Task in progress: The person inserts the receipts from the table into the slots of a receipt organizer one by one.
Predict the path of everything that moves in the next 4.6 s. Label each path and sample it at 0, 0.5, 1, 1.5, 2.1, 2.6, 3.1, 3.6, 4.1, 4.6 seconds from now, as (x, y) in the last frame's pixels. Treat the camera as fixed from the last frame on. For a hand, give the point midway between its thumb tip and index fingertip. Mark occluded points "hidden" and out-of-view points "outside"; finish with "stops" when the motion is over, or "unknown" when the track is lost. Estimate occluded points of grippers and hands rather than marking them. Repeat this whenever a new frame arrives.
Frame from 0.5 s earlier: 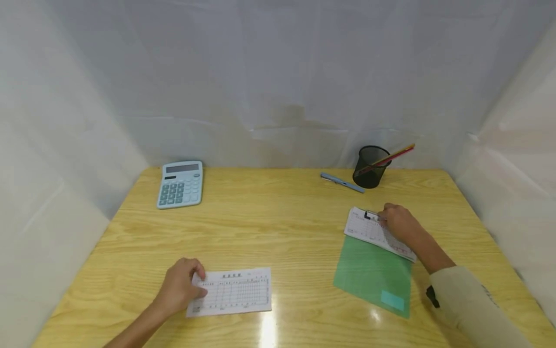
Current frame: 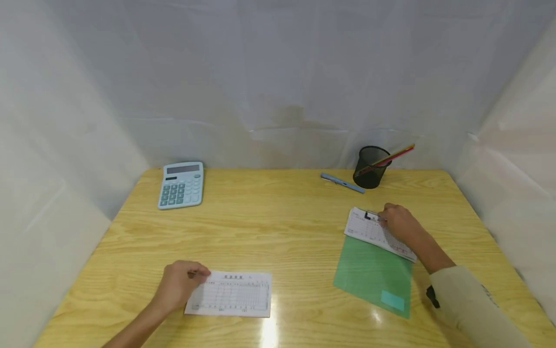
white printed receipt: (229, 293) (239, 272) (254, 245) (294, 227) (356, 234) (373, 243) (380, 244) (380, 241) stops
left hand: (203, 273) (212, 261) (229, 234) (282, 215) (332, 219) (340, 228) (345, 234) (347, 231) (346, 228) (346, 225)

